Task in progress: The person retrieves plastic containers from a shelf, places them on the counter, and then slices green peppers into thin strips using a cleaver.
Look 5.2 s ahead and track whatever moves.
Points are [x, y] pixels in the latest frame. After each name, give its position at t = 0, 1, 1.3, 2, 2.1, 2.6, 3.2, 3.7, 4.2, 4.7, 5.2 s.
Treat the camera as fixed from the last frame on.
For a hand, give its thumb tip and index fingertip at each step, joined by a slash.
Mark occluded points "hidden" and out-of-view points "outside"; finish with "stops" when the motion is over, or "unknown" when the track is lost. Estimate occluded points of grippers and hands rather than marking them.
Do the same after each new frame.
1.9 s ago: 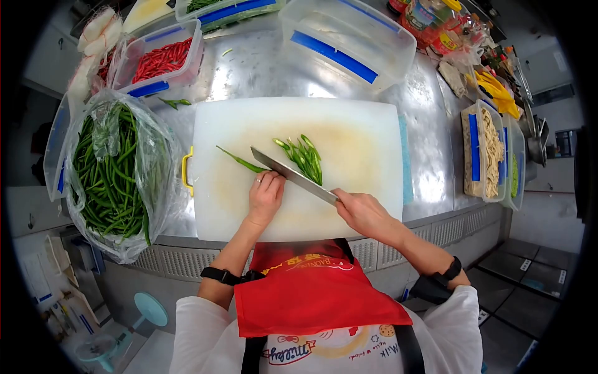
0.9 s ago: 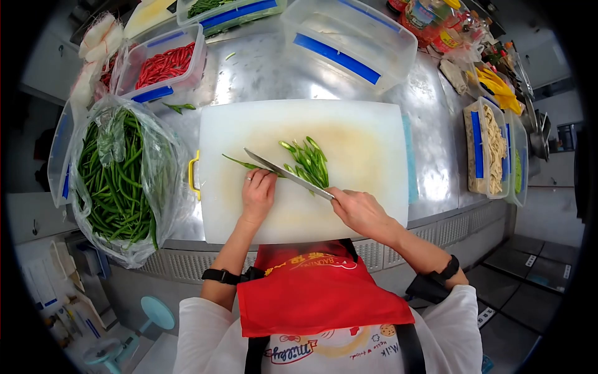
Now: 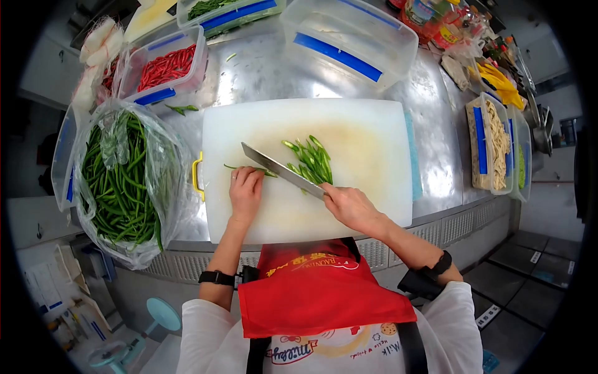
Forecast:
steel cleaver: [288, 174] [279, 171] [314, 153] [316, 157] [316, 157] [316, 157] [323, 156] stops
plastic bag of green peppers: [128, 182] [128, 182] [128, 182] [124, 181] [123, 181] [116, 178] stops
clear container of red chilies: [165, 67] [165, 67] [165, 67] [165, 67] [165, 67] [165, 67] [163, 70] [153, 63] stops
long green pepper: [252, 169] [239, 168] [186, 123] hidden hidden hidden hidden hidden hidden hidden hidden
left hand: [259, 176]/[260, 174] [255, 174]/[255, 171] [198, 138]/[193, 133] [163, 182]/[160, 159] [160, 184]/[157, 160] [145, 172]/[143, 148] [190, 85]/[181, 75] [120, 104]/[120, 91] [123, 183]/[112, 176] [127, 169]/[110, 163] [139, 166]/[112, 161]
right hand: [327, 200]/[325, 190] [317, 196]/[317, 188] [346, 185]/[345, 179] [351, 186]/[352, 181] [351, 186]/[352, 182] [349, 187]/[350, 181] [349, 190]/[351, 185] [346, 191]/[349, 186] [352, 186]/[355, 187] [350, 187]/[352, 186] [349, 189]/[352, 183]

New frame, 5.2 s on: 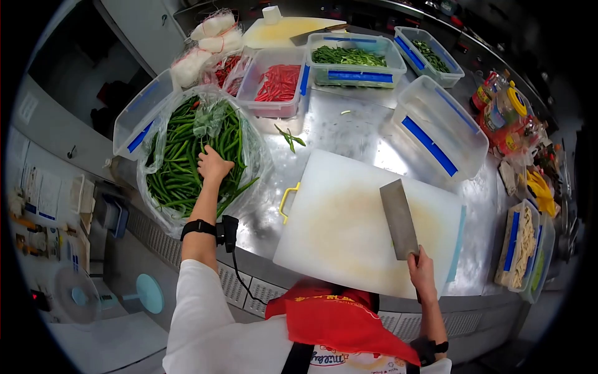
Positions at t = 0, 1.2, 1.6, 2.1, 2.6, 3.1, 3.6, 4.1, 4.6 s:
steel cleaver: [400, 223] [402, 223] [402, 223] [395, 237] [390, 246] [389, 242] [387, 241] [388, 237] [385, 240]
bunch of whole green peppers: [210, 154] [287, 175] stops
long green pepper: hidden [323, 194] [355, 221] stops
left hand: [232, 166]/[205, 147] [312, 203]/[317, 179] [347, 223]/[354, 219] [363, 242]/[369, 238] [367, 234]/[371, 233] [367, 233]/[369, 232] [365, 232]/[366, 231] [357, 228]/[360, 226] [362, 230]/[364, 229]
right hand: [411, 255]/[414, 251] [411, 256]/[414, 248] [411, 256]/[415, 250] [409, 269]/[409, 260] [405, 279]/[405, 268] [405, 275]/[405, 264] [404, 273]/[404, 264] [404, 268]/[404, 259] [402, 272]/[402, 264]

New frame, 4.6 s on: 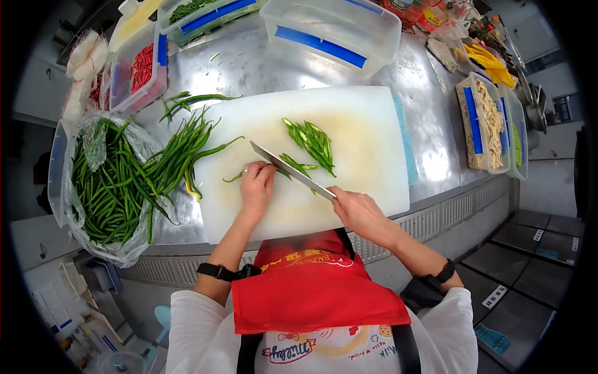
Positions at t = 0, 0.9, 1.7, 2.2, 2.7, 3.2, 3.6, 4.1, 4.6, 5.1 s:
steel cleaver: [297, 174] [298, 180] [292, 177] [290, 177] [287, 175] [285, 176] [277, 175] [293, 166] [295, 164] [294, 161]
long green pepper: [256, 170] [248, 169] [243, 170] [244, 167] [242, 168] [240, 168] [232, 167] hidden hidden hidden
long green pepper: [213, 150] [213, 150] [213, 150] [213, 150] [213, 150] [213, 150] [213, 150] [214, 151] [258, 169] [280, 176]
left hand: [272, 171]/[272, 169] [264, 169]/[266, 168] [262, 171]/[261, 169] [258, 171]/[258, 168] [255, 171]/[255, 169] [245, 173]/[245, 171] [243, 172]/[243, 169] [214, 154]/[217, 147] [253, 199]/[255, 189] [258, 199]/[263, 191]
right hand: [336, 203]/[332, 193] [338, 211]/[333, 200] [333, 205]/[329, 195] [333, 203]/[327, 193] [330, 202]/[325, 192] [326, 203]/[322, 193] [318, 200]/[314, 191] [328, 196]/[327, 188] [329, 196]/[330, 189] [329, 197]/[326, 186]

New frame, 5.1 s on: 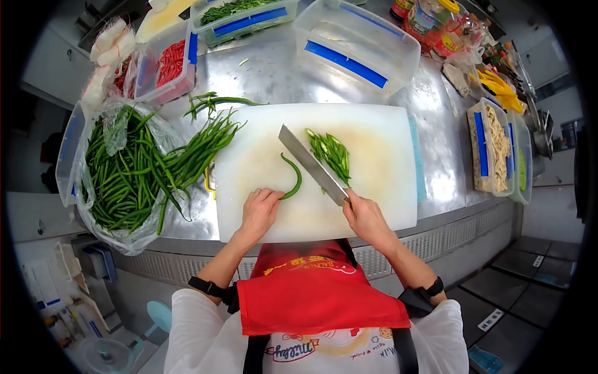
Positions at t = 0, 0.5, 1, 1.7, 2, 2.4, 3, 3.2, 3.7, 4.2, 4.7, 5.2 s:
steel cleaver: [316, 168] [304, 163] [309, 167] [309, 173] [311, 173] [301, 175] [306, 181] [307, 180] [308, 175] [302, 173] stops
long green pepper: [298, 182] [296, 185] [274, 189] [269, 180] [285, 185] [287, 187] [271, 170] [271, 165] [270, 164] [265, 162] [258, 160] [256, 160]
left hand: [277, 201]/[282, 195] [277, 203]/[282, 196] [269, 193]/[276, 187] [279, 186]/[283, 183] [288, 189]/[286, 184] [285, 196]/[281, 193] [281, 185]/[283, 181] [282, 179]/[284, 176] [282, 178]/[283, 174] [272, 173]/[273, 169] [270, 168]/[271, 166] [267, 166]/[268, 165]
right hand: [346, 204]/[344, 194] [336, 194]/[333, 184] [339, 201]/[337, 190] [342, 205]/[340, 195] [342, 208]/[340, 198] [333, 209]/[331, 198] [343, 209]/[338, 201] [344, 209]/[340, 200] [342, 205]/[339, 195] [333, 202]/[332, 191] [340, 206]/[338, 198] [338, 206]/[337, 195]

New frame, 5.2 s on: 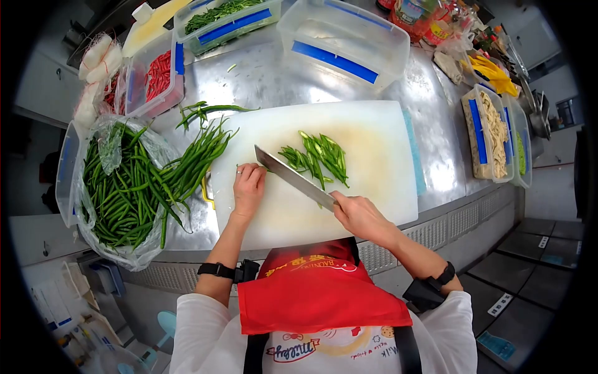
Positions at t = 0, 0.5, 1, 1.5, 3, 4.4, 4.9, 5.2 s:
steel cleaver: [299, 180] [305, 165] [310, 164] [310, 164] [313, 187] [290, 182] [282, 179] [293, 180]
long green pepper: hidden hidden [178, 146] [264, 180] [262, 175] [253, 177] [248, 177] [255, 178]
left hand: [263, 173]/[263, 171] [239, 163]/[239, 160] [180, 152]/[173, 140] [235, 180]/[215, 169] [285, 191]/[288, 187] [272, 185]/[274, 181] [272, 185]/[272, 183] [260, 183]/[260, 180]
right hand: [337, 208]/[335, 197] [336, 195]/[336, 187] [341, 193]/[343, 189] [341, 195]/[340, 184] [351, 215]/[346, 205] [328, 207]/[323, 198] [321, 205]/[317, 196] [332, 207]/[328, 197]

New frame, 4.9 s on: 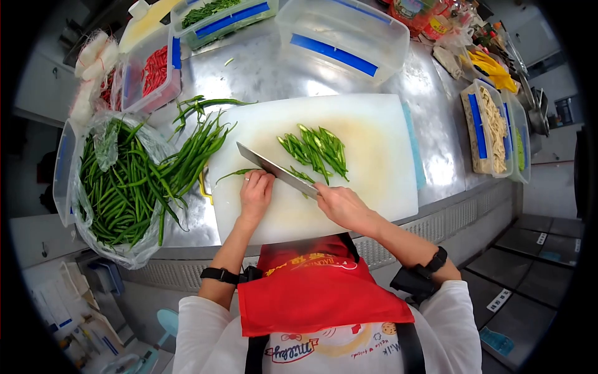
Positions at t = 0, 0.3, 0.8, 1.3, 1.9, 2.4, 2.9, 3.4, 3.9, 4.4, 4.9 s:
steel cleaver: [281, 173] [292, 174] [287, 171] [286, 172] [277, 176] [310, 166] [330, 154] [325, 162] [320, 187] [313, 186] [302, 184]
long green pepper: hidden hidden hidden hidden hidden hidden [218, 153] [268, 177] [269, 177] [260, 177] [254, 177]
left hand: [271, 179]/[271, 176] [259, 177]/[259, 174] [261, 176]/[261, 174] [253, 177]/[253, 175] [248, 176]/[247, 173] [202, 161]/[196, 149] [226, 156]/[223, 152] [279, 181]/[285, 175] [291, 187]/[291, 183] [286, 189]/[288, 185] [285, 187]/[286, 185]
right hand: [321, 199]/[317, 190] [332, 201]/[328, 190] [328, 197]/[323, 188] [325, 197]/[322, 188] [315, 201]/[313, 190] [344, 197]/[344, 189] [358, 187]/[360, 178] [357, 195]/[355, 188] [360, 211]/[356, 203] [354, 211]/[349, 202] [342, 208]/[338, 199]

